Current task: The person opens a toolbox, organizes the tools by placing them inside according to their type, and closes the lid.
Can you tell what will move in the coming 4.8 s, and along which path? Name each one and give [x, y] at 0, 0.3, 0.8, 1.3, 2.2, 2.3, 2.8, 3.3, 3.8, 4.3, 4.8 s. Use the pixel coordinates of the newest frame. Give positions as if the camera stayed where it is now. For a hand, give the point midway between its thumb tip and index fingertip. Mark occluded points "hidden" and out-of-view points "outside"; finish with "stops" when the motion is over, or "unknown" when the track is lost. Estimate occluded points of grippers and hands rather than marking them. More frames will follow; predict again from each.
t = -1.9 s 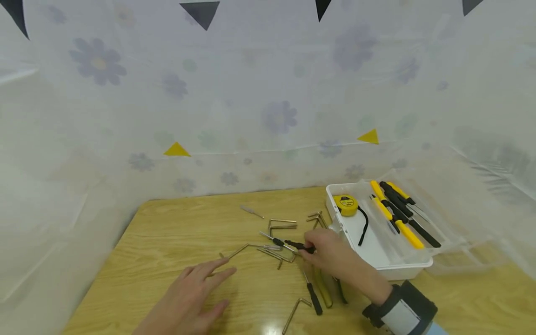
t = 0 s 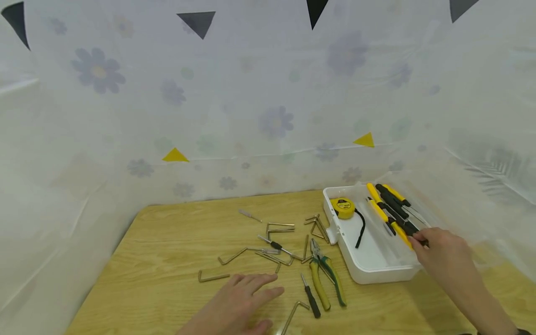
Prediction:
small black screwdriver: [311, 298] [311, 298] [311, 298] [307, 291] [333, 282] [341, 275] [364, 248] [411, 233] [409, 223] hidden hidden
left hand: [279, 306] [276, 304] [232, 293] [216, 294] [219, 293] [220, 293] [236, 294] [260, 298] [258, 299] [255, 296] [240, 292]
right hand: [414, 243] [405, 235] [352, 260] [304, 333] [343, 297] [348, 292] [379, 268] [412, 239] [416, 239] [408, 240] [339, 257]

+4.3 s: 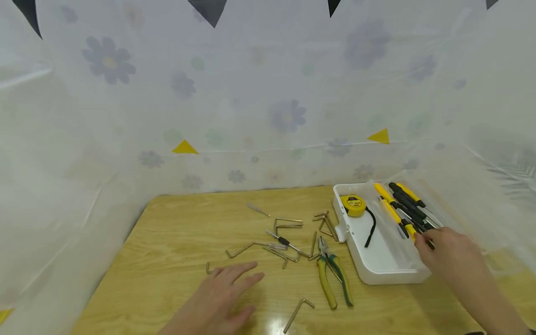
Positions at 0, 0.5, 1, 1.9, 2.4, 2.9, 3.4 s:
metal screwdriver shaft with black collar: [285, 242] [285, 242] [285, 242] [291, 250] [293, 249] [292, 248] [297, 256]
metal hex key: [287, 256] [287, 256] [287, 256] [289, 267] stops
left hand: [261, 292] [246, 287] [239, 286] [243, 288] stops
right hand: [421, 244] [347, 258] [304, 270] [300, 279] [302, 280] [293, 259] [304, 263]

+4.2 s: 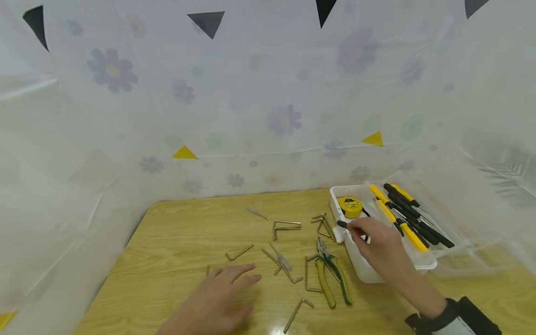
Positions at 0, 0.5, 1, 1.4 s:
metal screwdriver shaft with black collar: hidden [404, 203] [393, 200] [382, 200]

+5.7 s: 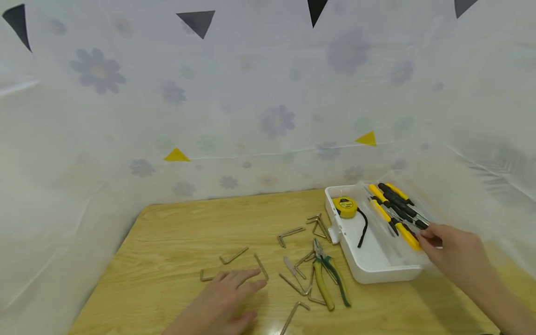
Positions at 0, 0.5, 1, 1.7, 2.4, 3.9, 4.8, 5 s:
clear-handled tester screwdriver: [293, 269] [293, 269] [293, 269] [290, 265] hidden [307, 284] [388, 233] [402, 230]
left hand: [264, 298] [262, 297] [250, 297] [239, 296] [240, 295] [235, 294] [276, 302] [284, 307]
right hand: [421, 240] [417, 238] [373, 239] [294, 283] [291, 296] [322, 294] [398, 243] [409, 237]

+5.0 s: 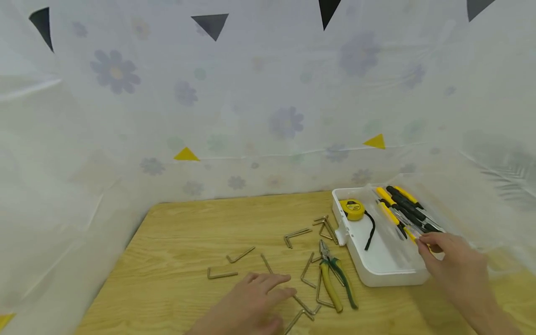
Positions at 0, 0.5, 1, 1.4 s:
metal hex key: [294, 322] [294, 322] [294, 322] [282, 305]
metal hex key: [302, 303] [302, 303] [302, 303] [294, 283]
left hand: [291, 306] [292, 312] [275, 303] [268, 298]
right hand: [418, 240] [418, 244] [323, 311] [298, 298]

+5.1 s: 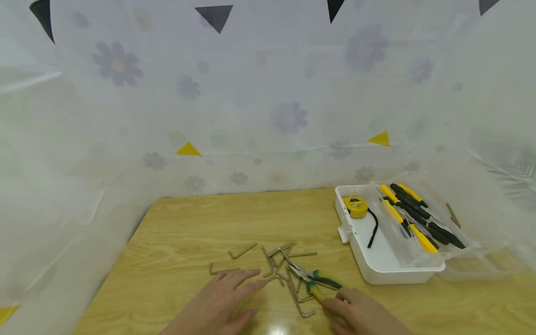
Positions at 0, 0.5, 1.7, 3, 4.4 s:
green and yellow pliers: [317, 282] [344, 280] hidden [356, 286] [356, 286]
metal hex key: hidden [323, 271] [318, 281] [436, 204] [454, 216]
left hand: [264, 295] [262, 294] [261, 296] [272, 296] [239, 267]
right hand: [327, 315] [349, 314] [323, 275] [449, 213] [300, 318]

